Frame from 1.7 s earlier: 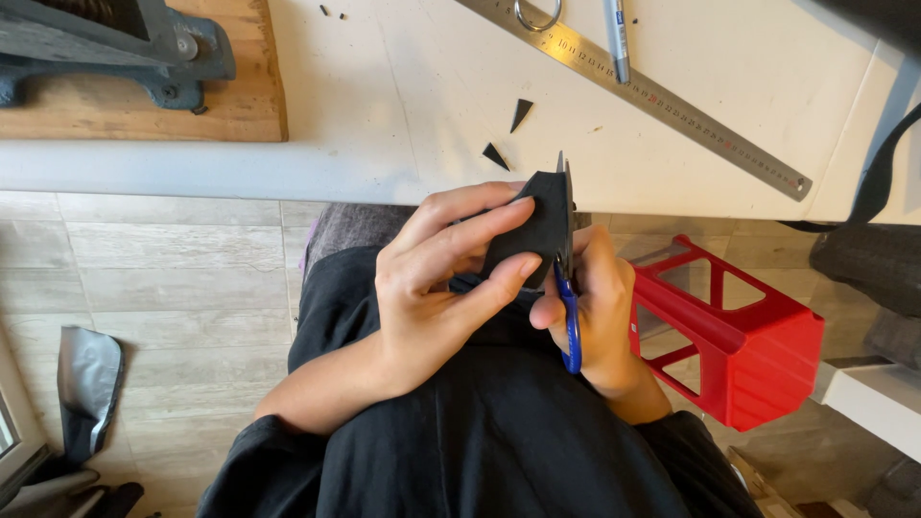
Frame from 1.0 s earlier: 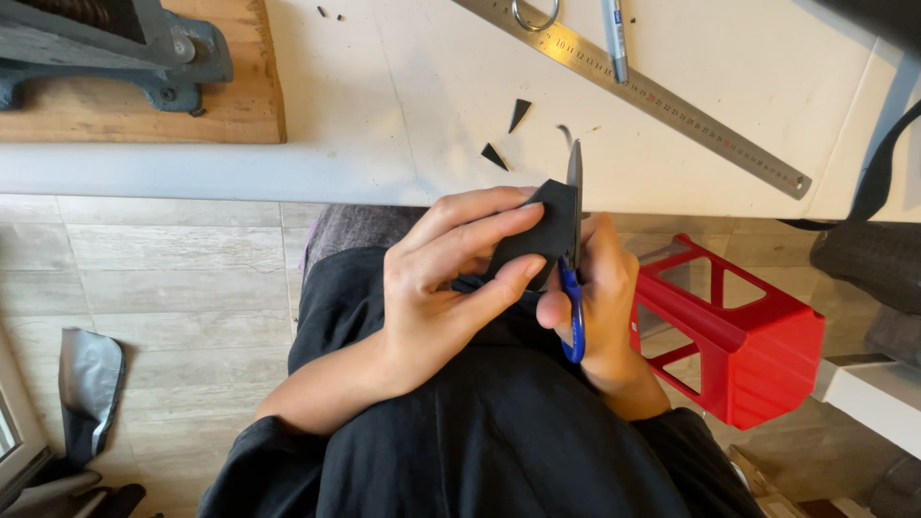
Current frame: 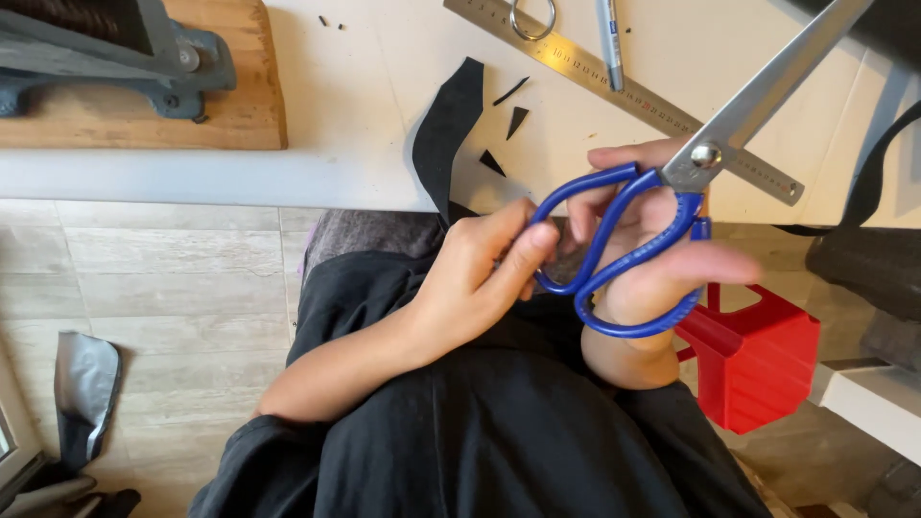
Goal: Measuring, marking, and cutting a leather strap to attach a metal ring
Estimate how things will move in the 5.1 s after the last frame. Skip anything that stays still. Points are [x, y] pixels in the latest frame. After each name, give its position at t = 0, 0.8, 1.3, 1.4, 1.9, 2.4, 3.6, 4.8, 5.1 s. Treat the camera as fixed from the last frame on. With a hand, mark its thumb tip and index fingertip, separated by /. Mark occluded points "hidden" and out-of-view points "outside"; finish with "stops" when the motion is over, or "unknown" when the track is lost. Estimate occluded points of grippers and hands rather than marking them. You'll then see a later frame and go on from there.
blue-handled scissors: [696, 164] [689, 191] [697, 184] [695, 192] [692, 227] [674, 125] [667, 244] [576, 310] [574, 314]
black leather strap: [446, 132] [446, 132] [446, 132] [446, 132] [446, 132] [435, 113] [489, 340] [447, 257] [457, 271]
left hand: [546, 233]/[539, 262] [508, 225]/[501, 251] [530, 204]/[518, 242] [532, 204]/[514, 241] [521, 207]/[520, 191] [443, 145]/[436, 147] [487, 322]/[510, 325] [441, 248]/[434, 297] [444, 249]/[377, 302]
right hand: [737, 281]/[595, 161] [623, 283]/[602, 220] [657, 273]/[584, 231] [705, 281]/[586, 249] [628, 274]/[559, 251] [611, 166]/[593, 193] [587, 350]/[614, 296] [597, 386]/[542, 326] [608, 402]/[561, 342]

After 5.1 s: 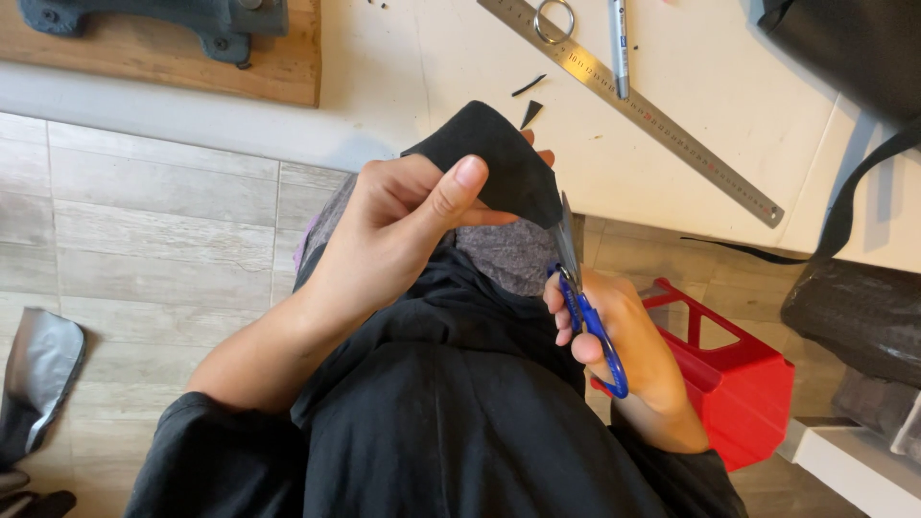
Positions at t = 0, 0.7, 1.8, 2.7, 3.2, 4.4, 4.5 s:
blue-handled scissors: [573, 279] [566, 280] [567, 282] [572, 279] [569, 271] [698, 93] [698, 93]
black leather strap: [494, 155] [495, 160] [500, 169] [508, 173] [514, 168] [532, 149] [530, 148]
left hand: [474, 165]/[401, 220] [469, 161]/[419, 233] [479, 183]/[410, 236] [496, 194]/[410, 235] [495, 181]/[417, 225] [517, 175]/[547, 183] [533, 215]/[555, 231]
right hand: [603, 347]/[555, 317] [583, 342]/[568, 318] [560, 332]/[565, 321] [562, 328]/[570, 316] [561, 317]/[568, 310] [558, 196]/[575, 191] [578, 183]/[596, 183]

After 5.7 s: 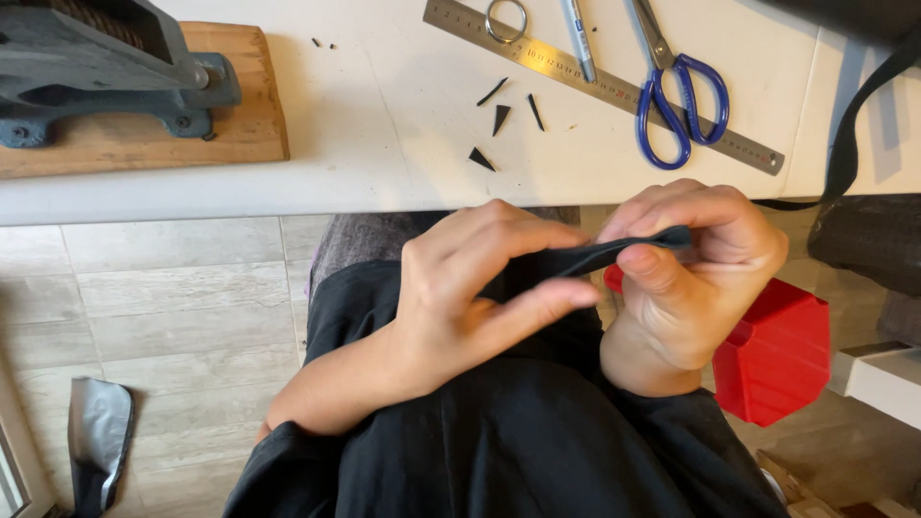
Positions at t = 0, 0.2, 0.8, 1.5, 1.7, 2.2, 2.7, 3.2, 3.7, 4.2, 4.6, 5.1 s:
black leather strap: [564, 262] [563, 270] [545, 249] [529, 242] [529, 248] [517, 223] [463, 162] [455, 159] [467, 184] [480, 184] [480, 192] [484, 197]
metal ring: [505, 20] [505, 20] [505, 20] [505, 20] [505, 20] [505, 20] [505, 20] [513, 39] [479, 128] [489, 123] [485, 142] [489, 144]
left hand: [592, 296]/[571, 238] [592, 291]/[579, 244] [574, 260]/[564, 240] [557, 250]/[547, 235] [564, 258]/[555, 241] [537, 218]/[520, 188] [458, 167]/[470, 165] [439, 149]/[461, 134] [465, 168]/[474, 146] [478, 163]/[490, 155] [487, 160]/[503, 174] [490, 161]/[497, 171]
right hand: [631, 253]/[649, 232] [626, 267]/[650, 242] [628, 246]/[639, 241] [628, 239]/[611, 230] [632, 239]/[615, 229] [559, 230]/[556, 183] [530, 41]/[530, 25] [519, 12]/[534, 10] [477, 108]/[480, 101] [486, 132]/[492, 123] [497, 139]/[495, 141] [500, 138]/[502, 147]

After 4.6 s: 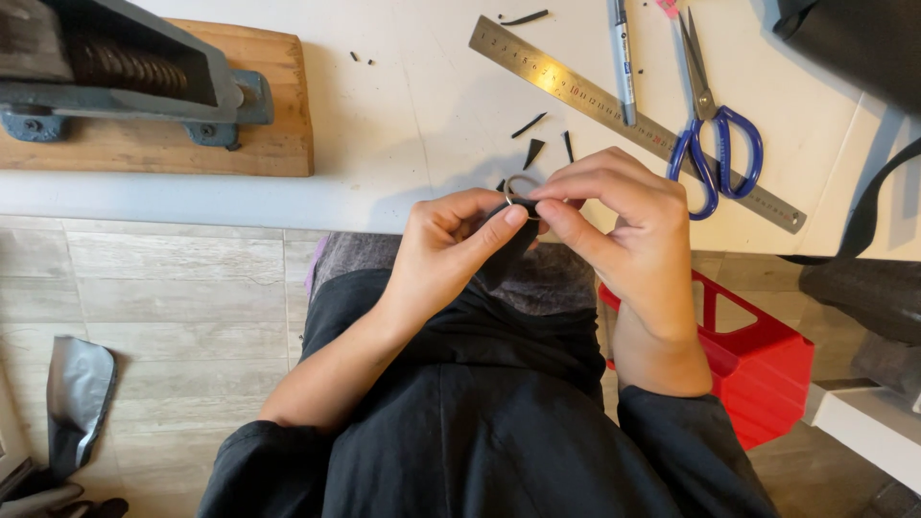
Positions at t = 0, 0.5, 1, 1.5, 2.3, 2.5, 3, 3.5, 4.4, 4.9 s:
black leather strap: [511, 245] [515, 249] [515, 258] [516, 262] [519, 225] [520, 223] [517, 237] [538, 234] [519, 304] [515, 318]
metal ring: [524, 196] [529, 201] [549, 201] [549, 214] [563, 198] [562, 197] [559, 207] [571, 192] [583, 333] [582, 356]
left hand: [522, 213]/[535, 225] [523, 210]/[528, 218] [517, 209]/[531, 222] [528, 239]/[534, 236] [553, 233]/[539, 236] [551, 230]/[539, 237] [537, 229]/[531, 232] [559, 253]/[555, 223] [527, 321]/[541, 321] [539, 350]/[549, 334]
right hand: [537, 196]/[534, 197] [542, 200]/[541, 205] [533, 235]/[530, 236] [564, 261]/[539, 237] [575, 183]/[582, 191] [588, 182]/[578, 180] [548, 219]/[555, 211] [562, 199]/[577, 205] [579, 330]/[579, 343] [582, 362]/[578, 372]

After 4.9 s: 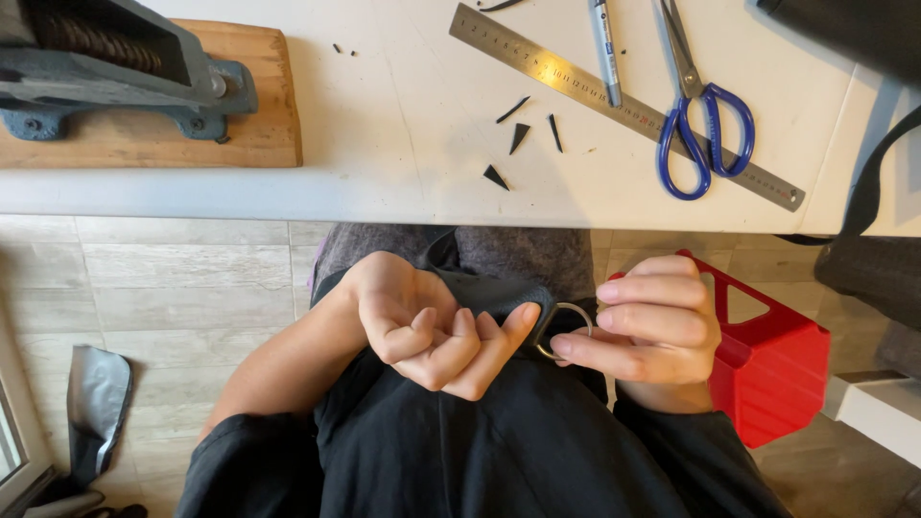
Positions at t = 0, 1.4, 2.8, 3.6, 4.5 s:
black leather strap: [492, 292] [496, 246] [497, 234] [501, 237] [511, 219]
metal ring: [563, 329] [551, 232] [559, 216] [553, 212] [565, 206]
left hand: [517, 322]/[527, 307] [525, 252]/[517, 258] [525, 232]/[519, 238] [516, 217]/[525, 227] [542, 219]/[532, 222]
right hand: [563, 336]/[560, 346] [557, 207]/[575, 210] [536, 229]/[542, 208] [536, 225]/[544, 195] [568, 180]/[589, 198]

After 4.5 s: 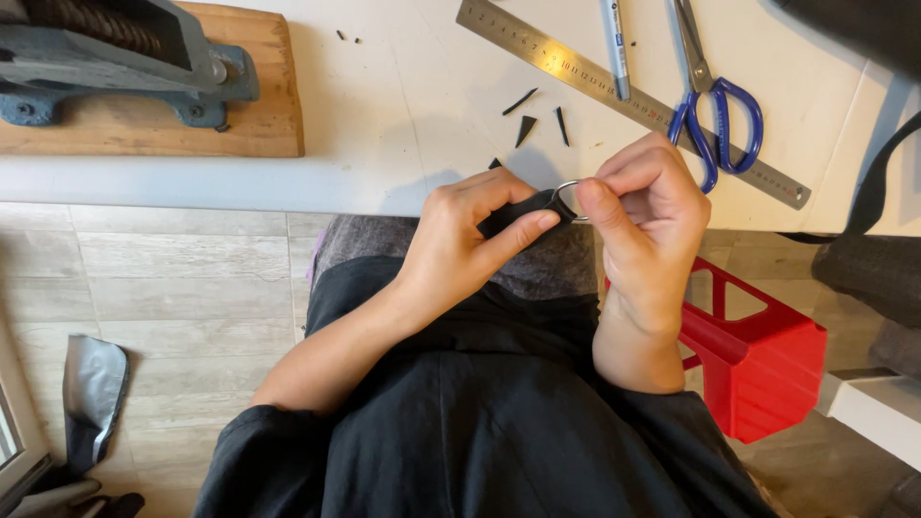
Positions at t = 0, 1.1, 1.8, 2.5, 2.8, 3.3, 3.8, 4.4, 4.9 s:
black leather strap: [521, 213] [516, 213] [542, 221] [458, 288] [469, 301] [514, 272] [518, 253] [520, 246] [519, 258]
metal ring: [576, 200] [572, 192] [577, 224] [527, 317] [547, 331] [573, 261] [577, 239] [578, 230] [582, 262]
left hand: [552, 213]/[542, 216] [546, 211]/[543, 217] [543, 230]/[546, 215] [466, 325]/[504, 306] [484, 332]/[520, 321] [544, 281]/[533, 274] [548, 265]/[533, 268] [551, 255]/[540, 260] [547, 265]/[532, 251]
right hand: [580, 174]/[600, 193] [556, 215]/[565, 199] [572, 221]/[572, 209] [533, 303]/[524, 331] [570, 318]/[545, 341] [563, 261]/[574, 261] [559, 252]/[577, 259] [562, 238]/[583, 246] [560, 251]/[570, 253]

